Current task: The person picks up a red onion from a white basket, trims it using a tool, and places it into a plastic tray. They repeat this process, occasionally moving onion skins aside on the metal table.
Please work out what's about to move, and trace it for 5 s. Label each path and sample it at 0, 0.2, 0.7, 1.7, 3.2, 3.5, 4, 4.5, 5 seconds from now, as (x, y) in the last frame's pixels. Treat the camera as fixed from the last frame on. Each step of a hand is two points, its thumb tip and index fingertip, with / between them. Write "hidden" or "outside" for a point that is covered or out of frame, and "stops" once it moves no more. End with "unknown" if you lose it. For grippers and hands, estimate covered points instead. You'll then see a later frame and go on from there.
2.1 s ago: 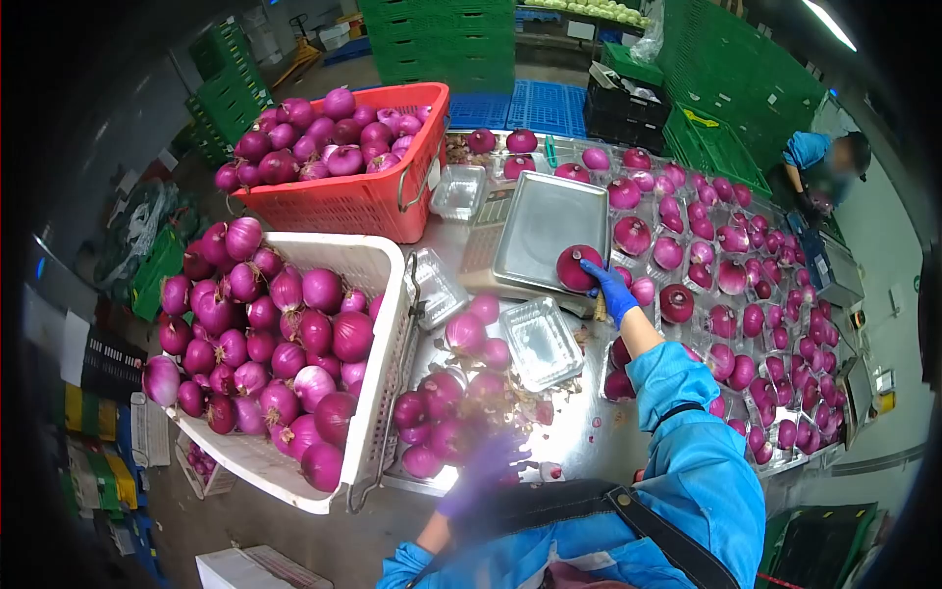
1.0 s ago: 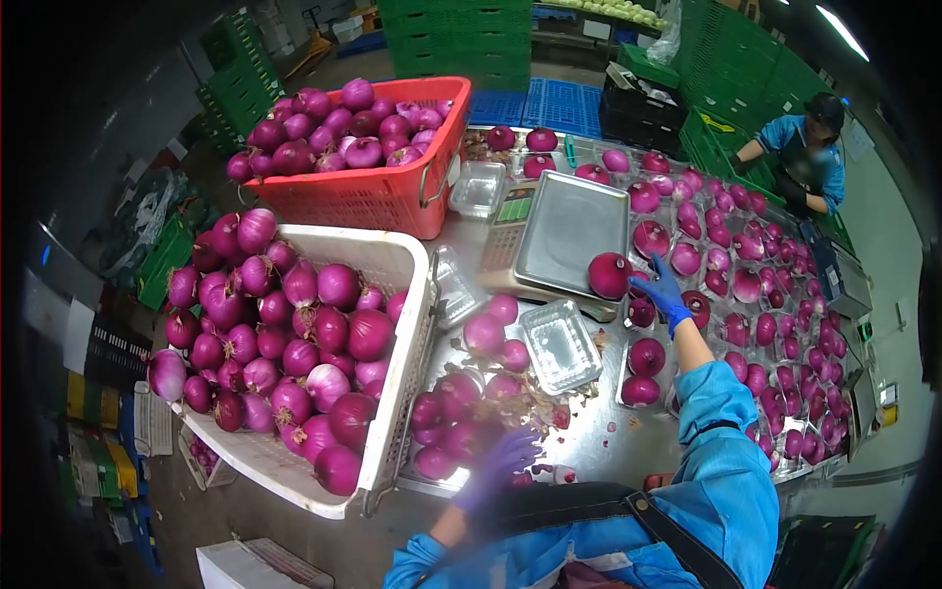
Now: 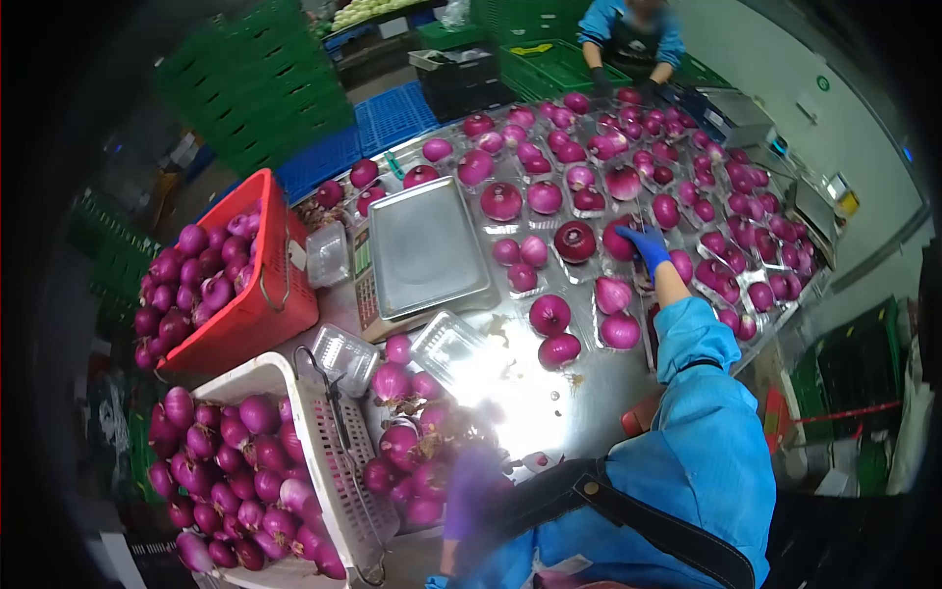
red onion: hidden hidden hidden (209, 515) (369, 556) (429, 546) (418, 552) (423, 540) (444, 558)
curved knife: hidden hidden hidden hidden (454, 474) (452, 506) (443, 487) (448, 515) (448, 464)
clear plastic tray: (453, 353) (453, 353) (456, 359) (528, 395) hidden (578, 424) stops
left hand: (478, 471)/(479, 447) (483, 469)/(484, 446) (458, 490)/(444, 464) (224, 500)/(197, 497) (387, 557)/(359, 505) (465, 548)/(418, 510) (450, 541)/(402, 542) (445, 541)/(409, 519) (472, 563)/(428, 527)
right hand: (618, 228)/(625, 225) (614, 245)/(626, 238) (517, 374)/(499, 364) (572, 412)/(561, 414) (451, 475)/(417, 459) (472, 493)/(426, 487) (451, 526)/(429, 505) (465, 506)/(422, 495) (480, 460)/(442, 449)

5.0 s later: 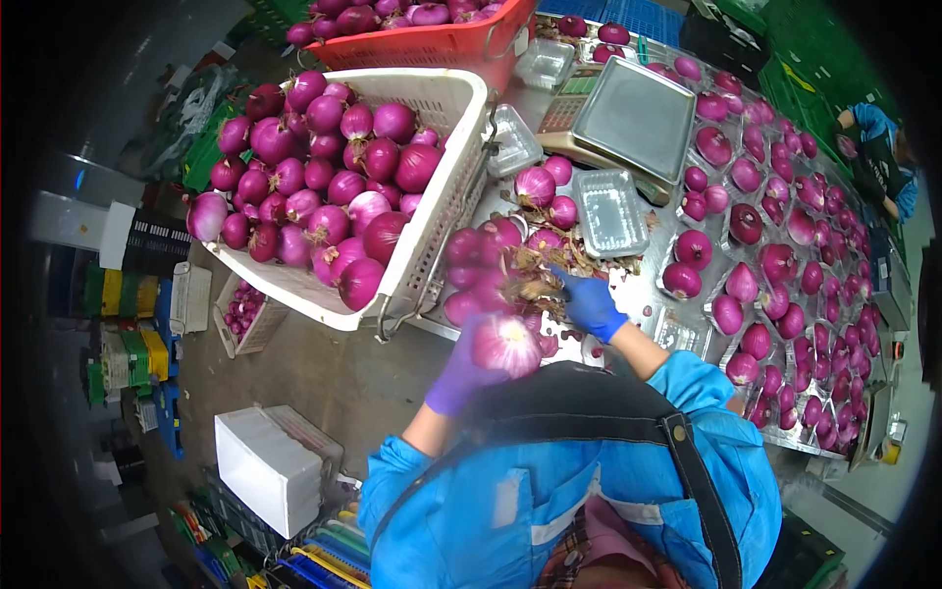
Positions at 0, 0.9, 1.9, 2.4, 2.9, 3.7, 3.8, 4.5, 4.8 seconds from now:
red onion: (505, 348) (524, 329) hidden hidden hidden (674, 351) stops
red onion: (305, 90) (305, 90) (305, 90) (305, 90) (300, 87) (318, 84) (397, 165) (518, 337) (519, 347)
curved knife: (542, 283) (565, 294) (673, 307) (611, 254) (596, 232) (580, 243) (573, 248) (529, 340) (541, 305)
left hand: (514, 376)/(499, 313) (531, 343)/(519, 301) (591, 331)/(591, 285) (515, 331)/(514, 271) (300, 96)/(274, 92) (304, 100)/(302, 54) (401, 197)/(378, 114) (526, 378)/(502, 299) (525, 387)/(511, 316)
right hand: (569, 302)/(549, 265) (560, 315)/(561, 278) (671, 324)/(673, 295) (588, 290)/(568, 274) (572, 262)/(565, 258) (559, 266)/(551, 256) (559, 271)/(551, 248) (560, 337)/(526, 294) (566, 318)/(542, 280)

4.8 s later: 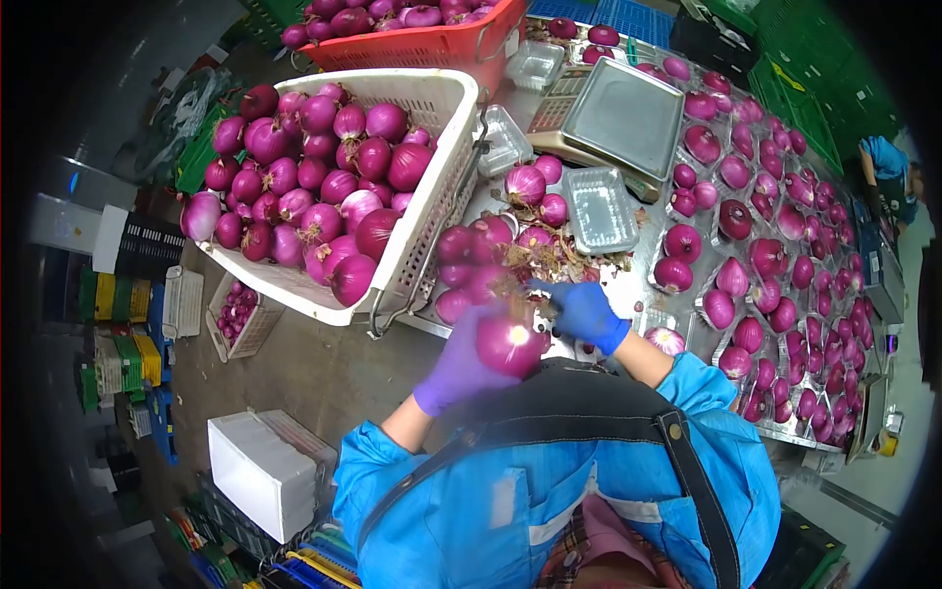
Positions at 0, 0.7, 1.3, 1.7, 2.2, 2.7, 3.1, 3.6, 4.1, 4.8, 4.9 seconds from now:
red onion: (664, 343) (664, 343) (664, 343) (664, 343) (672, 340) (678, 320) (675, 321) (704, 333) (693, 333) stops
red onion: (511, 340) (493, 302) (532, 307) (679, 329) (690, 377) (657, 355) stops
curved knife: (533, 299) (522, 308) (547, 330) (711, 323) (720, 360) (717, 360) (696, 351) (670, 339) (635, 323) hidden hidden
clear plastic tray: (664, 333) (664, 333) (664, 333) (664, 333) (674, 359) (667, 338) (670, 340) (690, 348) (680, 345) stops
left hand: (518, 379)/(503, 309) (495, 326)/(488, 287) (518, 314)/(544, 306) (600, 354)/(610, 340) (639, 370)/(664, 364) (637, 341)/(651, 310) (668, 355)/(670, 332) (681, 342)/(680, 300) (595, 315)/(604, 293) (295, 224)/(291, 194) (258, 208)/(244, 193)
right hand: (558, 312)/(533, 274) (539, 302)/(525, 274) (543, 341)/(551, 277) (688, 335)/(696, 311) (693, 385)/(722, 355) (702, 365)/(724, 340) (687, 362)/(692, 354) (732, 354)/(730, 341) (630, 341)/(610, 335) (622, 252)/(625, 247) (622, 251)/(625, 246)

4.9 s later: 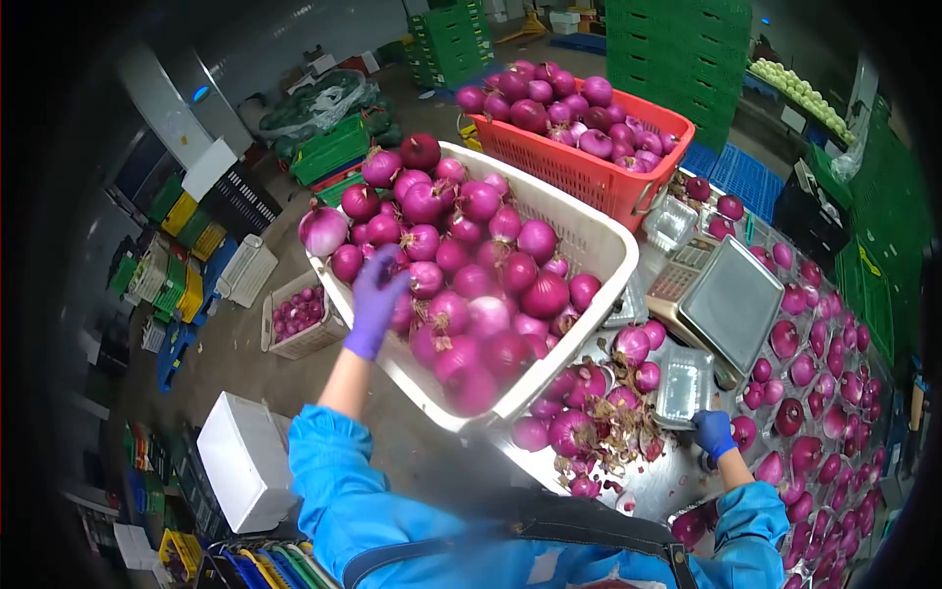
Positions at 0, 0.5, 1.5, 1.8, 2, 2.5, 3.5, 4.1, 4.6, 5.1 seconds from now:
large pale red onion: (322, 230) (324, 226) (468, 354) (589, 437) (652, 463) (662, 480) (624, 469) (616, 483) (615, 475) (592, 482)
curved knife: hidden hidden hidden (761, 484) (730, 497) (699, 463) (694, 456) (684, 465) (681, 473) (645, 462)
clear plastic tray: (683, 387) (685, 389) (750, 447) (779, 473) (770, 441) (757, 445) stops
left hand: (408, 279)/(396, 253) (344, 222)/(292, 213) (449, 363)/(516, 327) (597, 447)/(595, 407) (671, 493)/(665, 430) (651, 476)/(643, 427) (625, 492)/(630, 451) (601, 482)/(624, 466) (613, 500)/(615, 446) (578, 495)/(594, 461)
right hand: (691, 430)/(694, 426) (692, 427)/(697, 427) (757, 463)/(762, 455) (767, 499)/(776, 485) (721, 497)/(742, 471) (680, 497)/(664, 471) (664, 470)/(659, 455) (655, 488)/(650, 463) (661, 477)/(661, 457) (657, 478)/(657, 450)

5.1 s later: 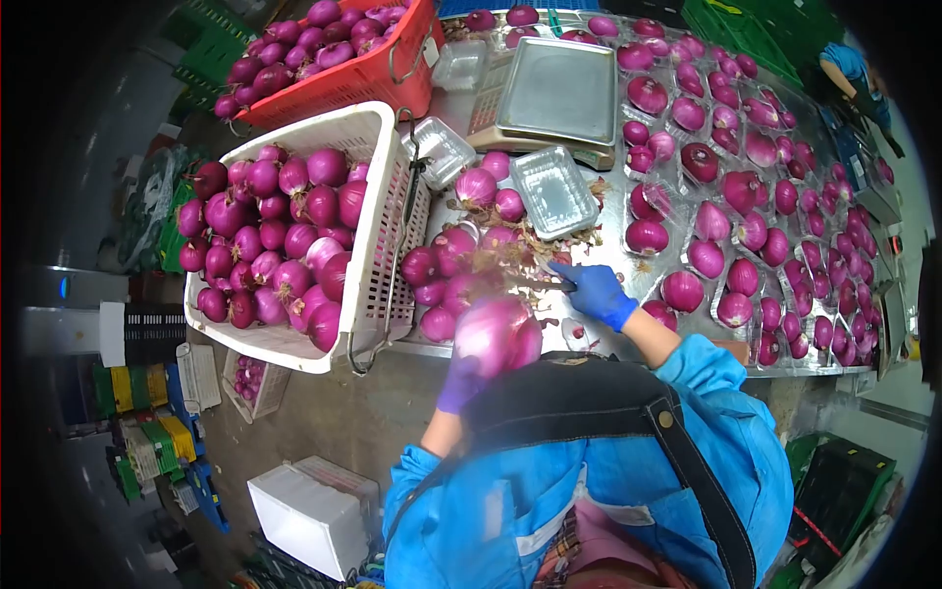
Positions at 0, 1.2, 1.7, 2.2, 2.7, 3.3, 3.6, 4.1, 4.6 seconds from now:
large pale red onion: (497, 336) (489, 313) (495, 315) (500, 322) (505, 320) (501, 335) (503, 302) (499, 322) (506, 335)
curved knife: (545, 284) (542, 309) (536, 362) (561, 287) (576, 266) (536, 295) (546, 255) (523, 301) (521, 306)
left hand: (474, 358)/(482, 315) (472, 321)/(484, 303) (486, 323)/(489, 301) (486, 333)/(492, 305) (477, 321)/(502, 307) (467, 311)/(500, 310) (528, 320)/(512, 280) (507, 337)/(480, 290) (510, 348)/(489, 305)
right hand: (570, 292)/(550, 266) (533, 325)/(524, 299) (544, 328)/(537, 321) (546, 328)/(547, 326) (560, 300)/(557, 306) (533, 315)/(518, 267) (526, 298)/(522, 273) (528, 323)/(517, 284) (528, 322)/(527, 306)

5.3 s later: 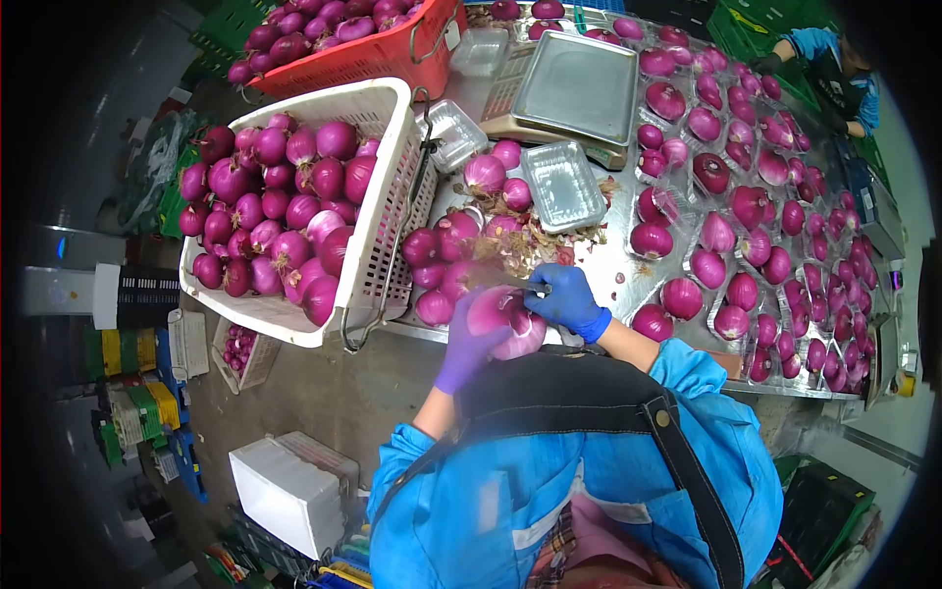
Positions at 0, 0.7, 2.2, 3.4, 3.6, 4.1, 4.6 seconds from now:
large pale red onion: (505, 321) (489, 320) (494, 312) (484, 284) (483, 285) (496, 305) (496, 300)
curved knife: (521, 287) (521, 254) hidden hidden hidden (505, 299) (535, 260)
left hand: (505, 330)/(485, 290) (482, 338)/(485, 286) (511, 328)/(475, 298) (504, 305)/(458, 278) (505, 304)/(459, 281) (520, 323)/(479, 282) (496, 309)/(490, 285)
right hand: (529, 299)/(534, 289) (516, 288)/(508, 268) (512, 341)/(505, 279) (514, 307)/(512, 309) (509, 299)/(519, 303) (525, 311)/(505, 275) (534, 269)/(533, 247)

